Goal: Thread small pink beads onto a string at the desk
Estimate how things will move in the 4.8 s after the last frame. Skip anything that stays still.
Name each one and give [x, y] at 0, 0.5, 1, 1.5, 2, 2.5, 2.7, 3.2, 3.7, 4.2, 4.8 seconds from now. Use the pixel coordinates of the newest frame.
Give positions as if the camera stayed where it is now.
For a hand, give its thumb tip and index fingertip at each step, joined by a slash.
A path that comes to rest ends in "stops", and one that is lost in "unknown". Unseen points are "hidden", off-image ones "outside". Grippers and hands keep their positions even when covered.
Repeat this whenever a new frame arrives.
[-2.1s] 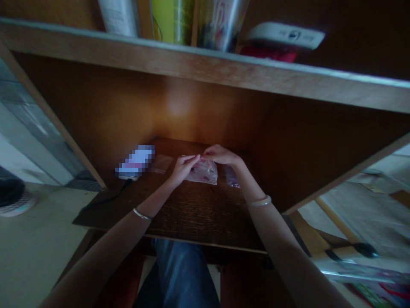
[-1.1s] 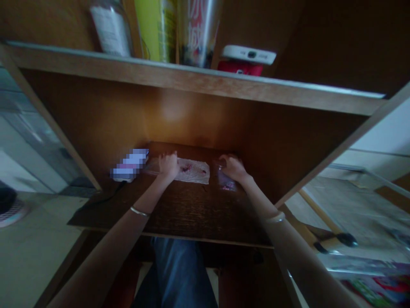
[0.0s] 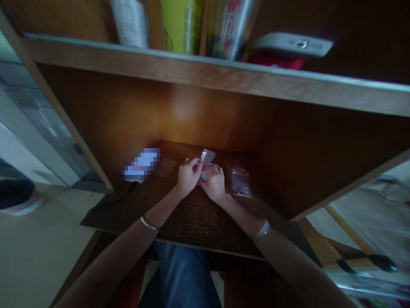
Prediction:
small clear zip bag: [207, 157] [202, 152] [215, 166] [201, 169] [210, 164] [211, 168] [208, 169] [198, 164] [196, 163] [197, 166] [190, 161]
left hand: [201, 161]/[202, 163] [201, 163]/[203, 156] [206, 165]/[208, 166] [197, 161]/[198, 161] [204, 166]/[206, 165] [202, 173]/[210, 155] [199, 173]/[209, 158] [206, 169]/[200, 159] [205, 170]/[196, 156] [205, 169]/[198, 161] [200, 159]/[189, 154]
right hand: [198, 175]/[199, 171] [208, 167]/[204, 166] [210, 164]/[208, 166] [206, 168]/[204, 169] [208, 167]/[206, 164] [207, 169]/[206, 162] [205, 172]/[202, 165] [215, 164]/[212, 162] [211, 173]/[215, 178] [211, 172]/[213, 169] [206, 168]/[203, 168]

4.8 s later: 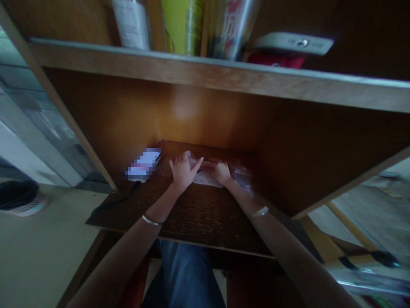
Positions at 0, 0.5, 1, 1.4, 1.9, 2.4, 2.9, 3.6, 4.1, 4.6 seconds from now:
left hand: [202, 159]/[191, 153] [202, 165]/[196, 158] [200, 159]/[190, 155] [200, 161]/[192, 156] [200, 165]/[196, 158] [199, 161]/[192, 155] [199, 162]/[193, 155] [200, 162]/[193, 156] [201, 168]/[199, 159] [202, 164]/[197, 157]
right hand: [207, 167]/[205, 167] [206, 159]/[202, 156] [208, 167]/[205, 162] [206, 167]/[206, 167] [204, 163]/[200, 158] [207, 167]/[204, 165] [203, 167]/[201, 164] [206, 169]/[205, 167] [206, 161]/[202, 157] [206, 168]/[205, 163]

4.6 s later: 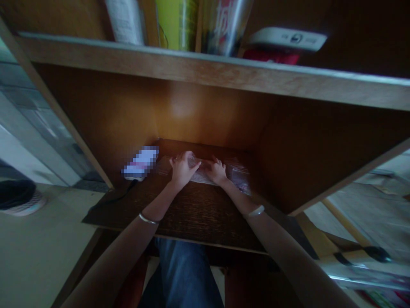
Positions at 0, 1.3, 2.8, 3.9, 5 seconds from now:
small clear zip bag: [192, 160] [194, 162] [195, 162] [197, 162] [198, 167]

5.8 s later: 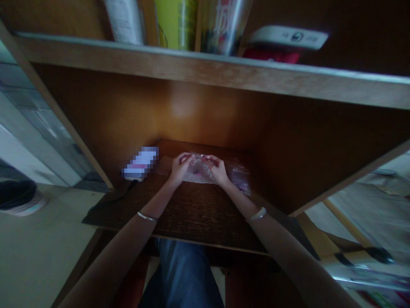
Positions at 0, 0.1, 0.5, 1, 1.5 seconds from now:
small clear zip bag: [200, 167] [200, 167] [200, 168] [201, 167] [231, 181]
left hand: [195, 155]/[194, 157] [197, 156]/[195, 158] [198, 157]/[197, 160] [200, 158]/[200, 160] [231, 169]/[230, 174]
right hand: [204, 159]/[202, 161] [203, 159]/[202, 160] [202, 159]/[200, 160] [200, 157]/[202, 162] [235, 174]/[232, 173]

